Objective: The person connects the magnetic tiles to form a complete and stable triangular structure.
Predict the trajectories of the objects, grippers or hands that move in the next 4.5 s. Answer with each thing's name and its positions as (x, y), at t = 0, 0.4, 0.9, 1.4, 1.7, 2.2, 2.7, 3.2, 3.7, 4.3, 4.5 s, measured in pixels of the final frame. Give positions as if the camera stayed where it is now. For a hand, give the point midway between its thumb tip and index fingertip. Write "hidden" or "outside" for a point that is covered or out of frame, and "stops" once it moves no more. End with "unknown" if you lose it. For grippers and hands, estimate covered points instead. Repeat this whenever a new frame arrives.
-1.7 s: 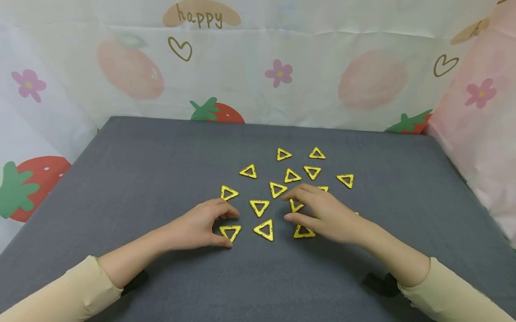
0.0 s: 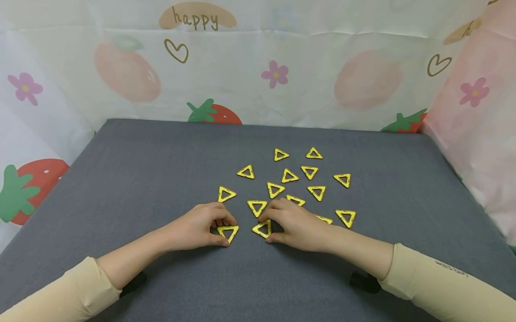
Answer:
yellow and red triangular magnetic tile: (263, 230) (263, 229) (268, 232) (269, 242) (262, 254) stops
yellow and red triangular magnetic tile: (228, 233) (228, 233) (228, 233) (228, 233) (228, 233) (228, 233) (228, 233) (227, 232) (233, 231) (246, 242) (250, 244)
left hand: (232, 231) (233, 231) (233, 231) (233, 231) (233, 231) (233, 230) (233, 230) (232, 231) (236, 232) (240, 240) (242, 246)
right hand: (259, 228) (259, 229) (263, 228) (264, 236) (266, 251) (254, 247) (255, 247) stops

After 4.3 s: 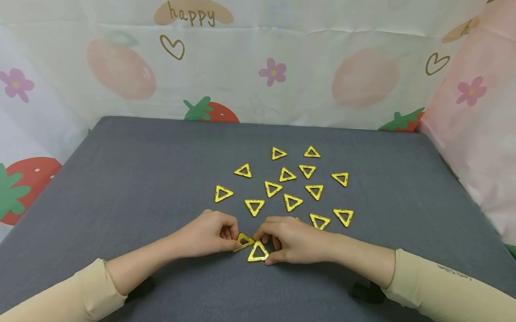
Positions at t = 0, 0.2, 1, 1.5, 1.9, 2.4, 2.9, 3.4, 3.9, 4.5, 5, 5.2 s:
yellow and red triangular magnetic tile: hidden hidden hidden hidden hidden hidden (299, 229) (299, 229) (298, 230) (297, 228) (286, 228) (280, 235)
left hand: (237, 240) (240, 246) (250, 242) stops
right hand: (257, 248) (257, 248) (257, 244) (258, 243) (258, 243) (272, 223) (292, 208) (291, 221) (291, 225) (290, 222) (281, 221) (275, 227)

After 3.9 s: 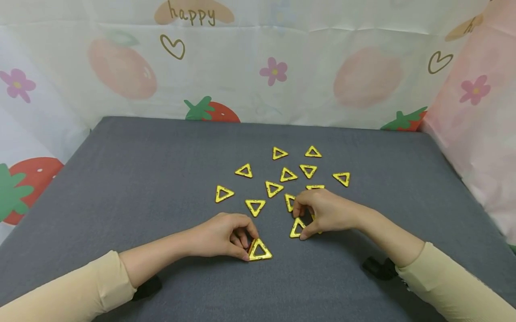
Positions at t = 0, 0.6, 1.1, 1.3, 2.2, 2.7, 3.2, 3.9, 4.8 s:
yellow and red triangular magnetic tile: (299, 230) (298, 229) (287, 229) (280, 236) (267, 243) stops
right hand: (292, 225) (291, 223) (281, 222) (276, 227) (264, 238) (261, 242) (260, 242) stops

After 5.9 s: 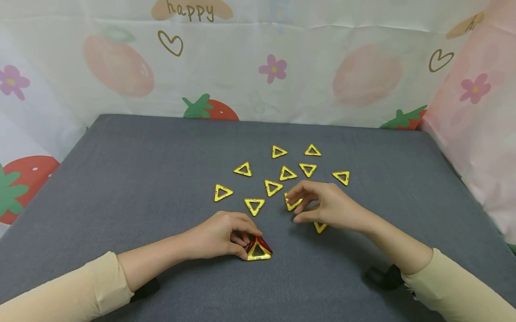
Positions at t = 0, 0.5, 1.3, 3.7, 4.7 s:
yellow and red triangular magnetic tile: (320, 225) (320, 225) (321, 222) (313, 224) (273, 244)
right hand: (286, 208) (305, 204) (308, 216) (302, 215) (270, 238)

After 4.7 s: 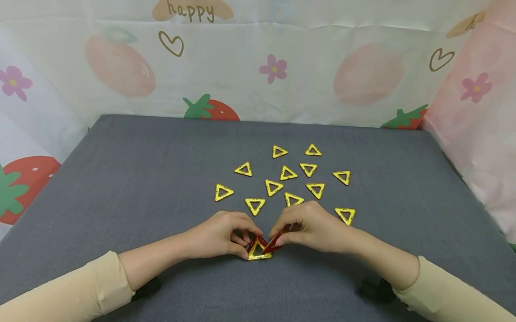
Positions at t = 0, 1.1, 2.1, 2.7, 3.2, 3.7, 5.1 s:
yellow and red triangular magnetic tile: (252, 245) (251, 246) (255, 246) (255, 242) (248, 217) (231, 191) (176, 157)
yellow and red triangular magnetic tile: (264, 242) hidden (264, 245) (264, 241) (257, 216) (241, 190) (184, 156)
yellow and red triangular magnetic tile: (272, 242) (257, 252) (259, 250) (259, 246) (252, 220) (235, 194) (180, 160)
left hand: (254, 241) (253, 243) (251, 250) (250, 244) (247, 220) (231, 193) (179, 159)
right hand: (270, 237) (255, 247) (262, 249) (261, 244) (254, 221) (238, 193) (190, 160)

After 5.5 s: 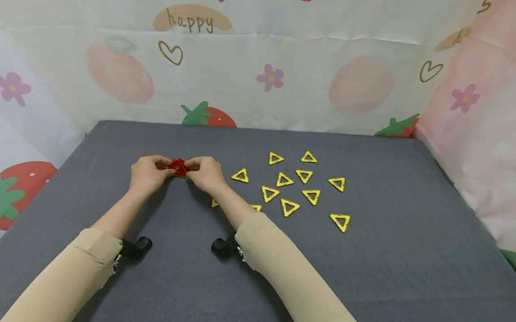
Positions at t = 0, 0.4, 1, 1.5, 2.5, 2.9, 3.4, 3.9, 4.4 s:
left hand: (177, 166) (177, 167) (179, 159) (210, 166) (249, 204) (250, 205) (251, 207) stops
right hand: (188, 167) (187, 168) (194, 149) (210, 145) (238, 170) (271, 177) (305, 185) (329, 204) (330, 217)

